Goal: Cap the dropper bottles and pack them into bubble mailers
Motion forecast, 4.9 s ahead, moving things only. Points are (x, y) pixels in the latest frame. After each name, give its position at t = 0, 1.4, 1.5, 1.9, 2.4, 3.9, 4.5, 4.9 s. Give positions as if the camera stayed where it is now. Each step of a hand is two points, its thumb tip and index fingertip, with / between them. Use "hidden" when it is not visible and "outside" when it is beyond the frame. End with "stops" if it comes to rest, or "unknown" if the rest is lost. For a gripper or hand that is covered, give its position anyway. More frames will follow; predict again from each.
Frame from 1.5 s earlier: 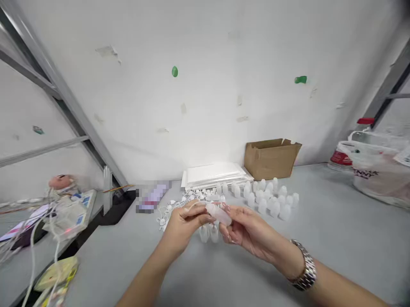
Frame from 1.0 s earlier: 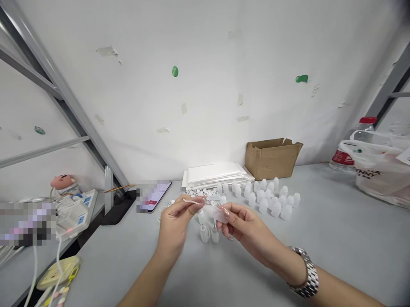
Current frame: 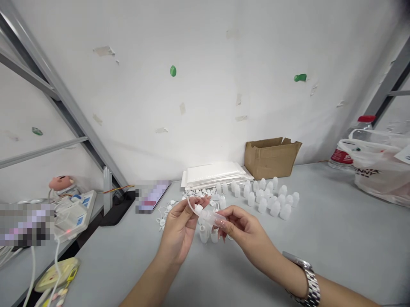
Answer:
translucent dropper bottle with tethered white cap: (211, 217) (214, 216) (217, 218) (215, 214) (214, 219) (219, 209) (217, 218) (213, 214)
left hand: (193, 198)/(197, 201) (201, 206)/(206, 207) (204, 209)/(207, 209) (198, 205)/(202, 204) (199, 204)/(203, 202) (205, 215)/(210, 223) (207, 206)/(209, 205) (205, 204)/(207, 200)
right hand: (216, 219)/(217, 221) (219, 215)/(222, 227) (222, 207)/(230, 231) (217, 218)/(214, 216) (221, 209)/(217, 235) (226, 220)/(225, 209) (219, 228)/(220, 221) (216, 220)/(212, 223)

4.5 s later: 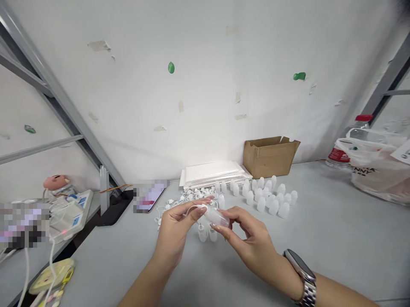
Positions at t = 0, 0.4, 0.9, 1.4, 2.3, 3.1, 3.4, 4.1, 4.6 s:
left hand: (205, 205)/(207, 204) (203, 203)/(205, 199) (208, 209)/(210, 207) (183, 188)/(198, 186) (187, 192)/(192, 197) (192, 195)/(194, 195) (193, 195)/(196, 197) stops
right hand: (218, 227)/(218, 220) (215, 219)/(211, 222) (221, 216)/(217, 237) (215, 215)/(214, 223) (214, 214)/(215, 225) (215, 212)/(216, 224) (216, 212)/(216, 225) (215, 216)/(215, 229) (218, 214)/(216, 224)

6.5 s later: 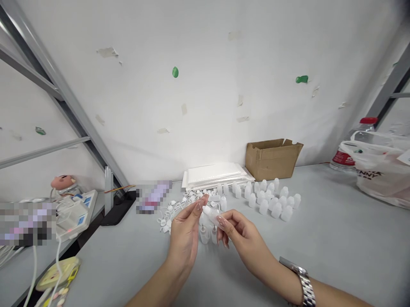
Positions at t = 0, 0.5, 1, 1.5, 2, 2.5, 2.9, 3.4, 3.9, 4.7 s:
translucent dropper bottle with tethered white cap: (213, 216) (236, 184) (238, 184) (235, 199) stops
translucent dropper bottle: (252, 201) (252, 201) (252, 201) (252, 201) (252, 201) (252, 201) (244, 207) (240, 210) (231, 201) (209, 221)
thin white tether strap with ring: hidden hidden hidden hidden hidden hidden (183, 199) (186, 198) (182, 194) (204, 206)
left hand: (200, 202)/(202, 199) (173, 184)/(179, 179) (195, 207)/(196, 201) (190, 202)/(192, 202) (188, 199)/(188, 196) (188, 201)/(187, 202) (185, 194)/(185, 193) (187, 194)/(185, 194) (184, 190)/(185, 193) (203, 204)/(207, 207)
right hand: (219, 215)/(219, 228) (239, 190)/(233, 186) (239, 185)/(239, 186) (235, 201)/(238, 205) (245, 192)/(247, 192) (254, 200)/(253, 202) (248, 207)/(248, 208) (247, 214)/(249, 216) (229, 199)/(238, 205) (214, 228)/(212, 220)

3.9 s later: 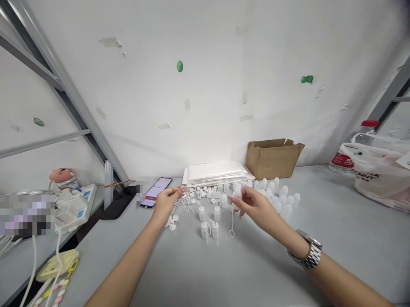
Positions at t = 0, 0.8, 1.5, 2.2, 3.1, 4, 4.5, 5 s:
translucent dropper bottle: (236, 198) (215, 217) (219, 214) (219, 215) (218, 215) (216, 217) (213, 216) (212, 218)
thin white tether strap with ring: (183, 190) (205, 203) (208, 207) (210, 204) (204, 202) (200, 205) (193, 206) (195, 210)
left hand: (186, 187)/(186, 190) (205, 201)/(208, 204) (208, 206)/(211, 206) (213, 209)/(213, 208) (211, 207)/(215, 207) (210, 208)/(217, 209) (205, 208)/(211, 213) (213, 217)/(218, 215)
right hand: (230, 196)/(239, 203) (215, 224)/(213, 217) (220, 221)/(216, 211) (221, 223)/(216, 209) (220, 225)/(215, 212) (219, 228)/(218, 220) (214, 222)/(212, 222) (216, 218)/(222, 235)

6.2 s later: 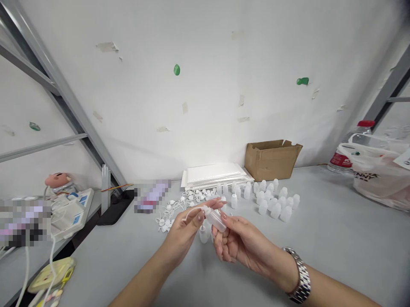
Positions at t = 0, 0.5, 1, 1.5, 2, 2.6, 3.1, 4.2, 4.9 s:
translucent dropper bottle: (216, 220) (216, 224) (211, 220) (212, 222) (227, 197) (223, 200) (221, 203) (216, 223) (215, 222)
thin white tether strap with ring: (192, 212) (189, 212) (198, 209) (201, 206) (220, 177) (218, 185) (214, 192) hidden (207, 219)
small white dropper cap: hidden hidden hidden hidden hidden (171, 202) (175, 195) (203, 216) (200, 218)
left hand: (203, 209)/(216, 203) (209, 218)/(215, 215) (202, 206)/(213, 207) (199, 206)/(217, 213) (176, 195)/(175, 194) (170, 202)/(164, 197) (172, 192)/(176, 192) (205, 220)/(205, 211) (204, 218)/(204, 210)
right hand: (221, 210)/(215, 239) (220, 215)/(212, 242) (212, 225)/(211, 236) (218, 221)/(208, 240) (232, 198)/(225, 211) (229, 201)/(222, 213) (226, 206)/(218, 216) (217, 231)/(219, 228) (219, 211)/(220, 235)

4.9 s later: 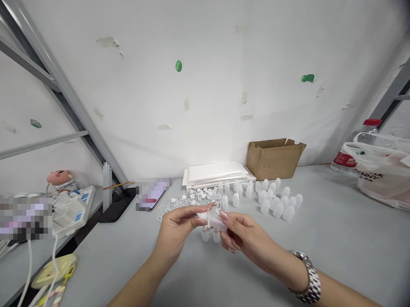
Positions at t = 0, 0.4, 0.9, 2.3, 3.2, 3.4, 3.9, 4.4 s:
translucent dropper bottle: (217, 221) (217, 222) (217, 223) (215, 220) (216, 220) (220, 213) (215, 216) (215, 226)
thin white tether strap with ring: (209, 218) (199, 222) hidden hidden hidden hidden (207, 221) (202, 215)
small white dropper cap: (202, 217) (202, 216) (202, 215) (202, 215) (203, 213) (209, 204) (207, 208) (202, 222)
left hand: (206, 217)/(206, 209) (207, 216)/(201, 212) (206, 217)/(198, 211) (207, 216)/(206, 209) (201, 207)/(210, 207) (204, 213)/(208, 211) (204, 220)/(211, 228) (193, 210)/(202, 218)
right hand: (222, 210)/(222, 234) (222, 212)/(222, 235) (221, 213)/(221, 236) (216, 223)/(217, 226) (222, 211)/(225, 242) (226, 206)/(225, 233) (221, 213)/(223, 233) (215, 228)/(219, 240)

